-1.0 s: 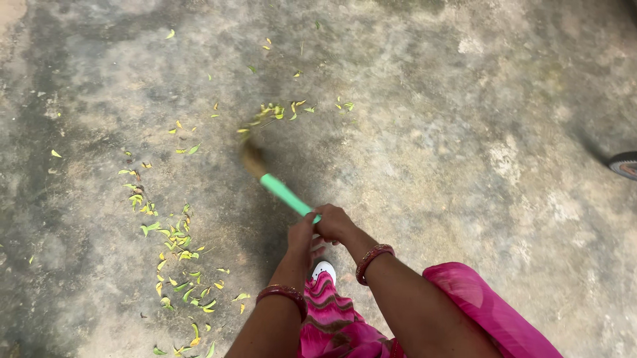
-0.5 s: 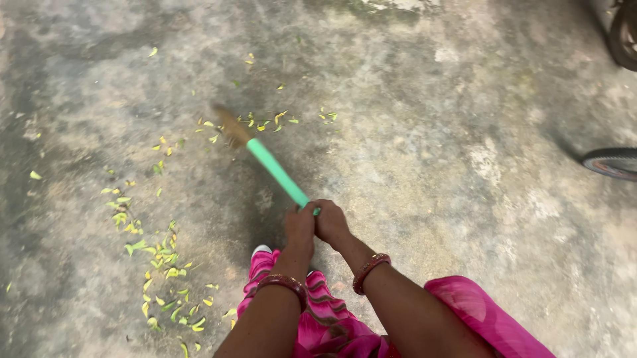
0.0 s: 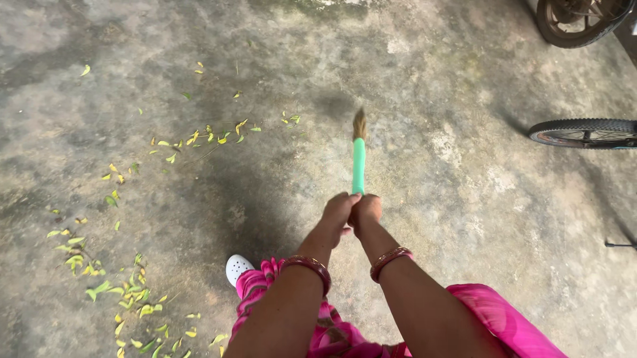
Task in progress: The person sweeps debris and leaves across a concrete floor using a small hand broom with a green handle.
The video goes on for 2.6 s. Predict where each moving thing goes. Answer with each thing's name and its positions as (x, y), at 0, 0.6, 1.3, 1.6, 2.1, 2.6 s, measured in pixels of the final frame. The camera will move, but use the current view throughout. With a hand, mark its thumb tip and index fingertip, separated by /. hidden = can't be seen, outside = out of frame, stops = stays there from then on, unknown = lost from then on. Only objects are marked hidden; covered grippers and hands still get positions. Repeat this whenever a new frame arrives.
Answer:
hand broom with green handle: (358, 157) (266, 160) (207, 152) (260, 142) (180, 170) (152, 132)
scattered yellow-green leaves: (204, 137) (196, 133) (116, 166) stops
left hand: (356, 196)/(358, 202) (306, 195)/(309, 205) (268, 194)/(270, 193) (285, 180)/(292, 185) (228, 189)/(236, 195) (220, 165)/(215, 170)
right hand: (354, 204)/(356, 208) (307, 203)/(304, 209) (268, 206)/(265, 198) (286, 182)/(281, 186) (234, 202)/(231, 200) (218, 173)/(215, 173)

